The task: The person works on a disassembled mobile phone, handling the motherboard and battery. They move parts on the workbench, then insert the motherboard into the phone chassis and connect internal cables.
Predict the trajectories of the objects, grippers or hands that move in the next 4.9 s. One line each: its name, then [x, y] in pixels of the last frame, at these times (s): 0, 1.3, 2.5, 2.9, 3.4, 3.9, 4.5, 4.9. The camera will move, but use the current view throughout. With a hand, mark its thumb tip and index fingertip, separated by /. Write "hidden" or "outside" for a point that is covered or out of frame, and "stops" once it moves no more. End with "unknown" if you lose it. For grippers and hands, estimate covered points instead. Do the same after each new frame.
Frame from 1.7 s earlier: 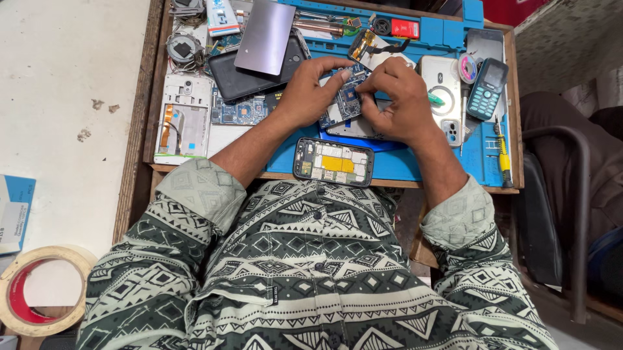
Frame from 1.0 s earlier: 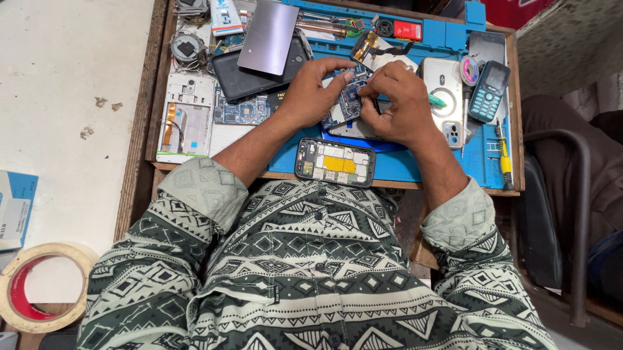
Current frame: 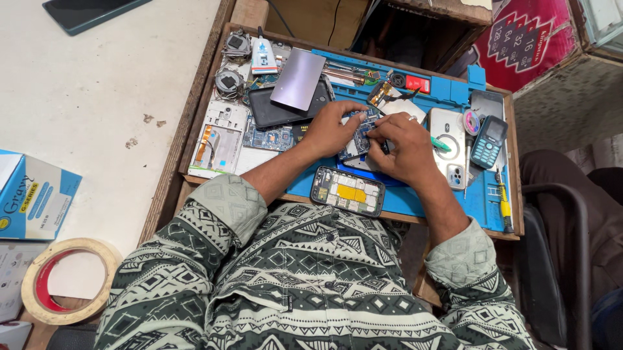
right hand: [373, 142]/[374, 135] [384, 145]/[387, 138] [372, 136]/[375, 127] stops

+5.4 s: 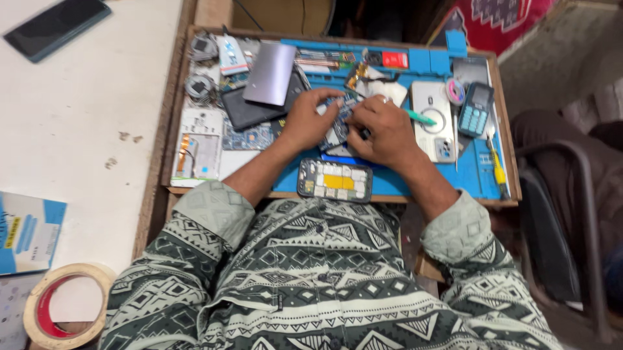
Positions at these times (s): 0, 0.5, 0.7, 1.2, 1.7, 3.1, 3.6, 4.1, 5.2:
left hand: [341, 102]/[342, 94] [337, 103]/[339, 97] [337, 103]/[338, 97] [338, 104]/[340, 96] [339, 103]/[341, 96] [338, 103]/[342, 95] [350, 114]/[351, 101] stops
right hand: [353, 130]/[352, 122] [352, 126]/[352, 120] [351, 128]/[352, 123] [352, 130]/[352, 124] [353, 130]/[353, 124] [371, 100]/[373, 98] [362, 120]/[360, 113] [360, 126]/[359, 119] [358, 126]/[356, 119]

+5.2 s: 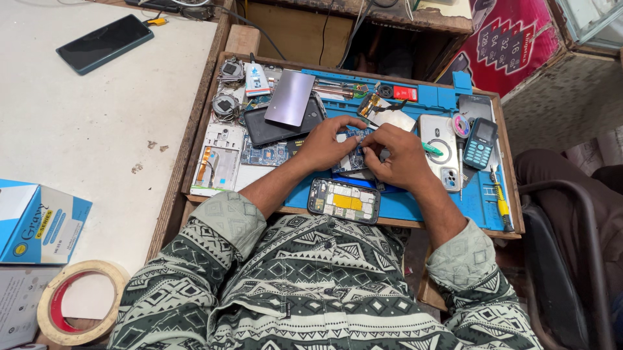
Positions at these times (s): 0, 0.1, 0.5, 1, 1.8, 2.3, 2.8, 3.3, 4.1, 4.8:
left hand: [357, 140]/[363, 127] [358, 140]/[364, 126] [357, 141]/[364, 127] [357, 141]/[363, 127] [358, 141]/[362, 127] [361, 145]/[360, 137] stops
right hand: [367, 151]/[366, 145] [367, 151]/[366, 145] [367, 152]/[366, 145] [365, 152]/[366, 145] [366, 144]/[366, 139] [367, 143]/[365, 135] [367, 141]/[367, 134] [368, 141]/[367, 133] [366, 144]/[363, 135] [374, 140]/[367, 132]

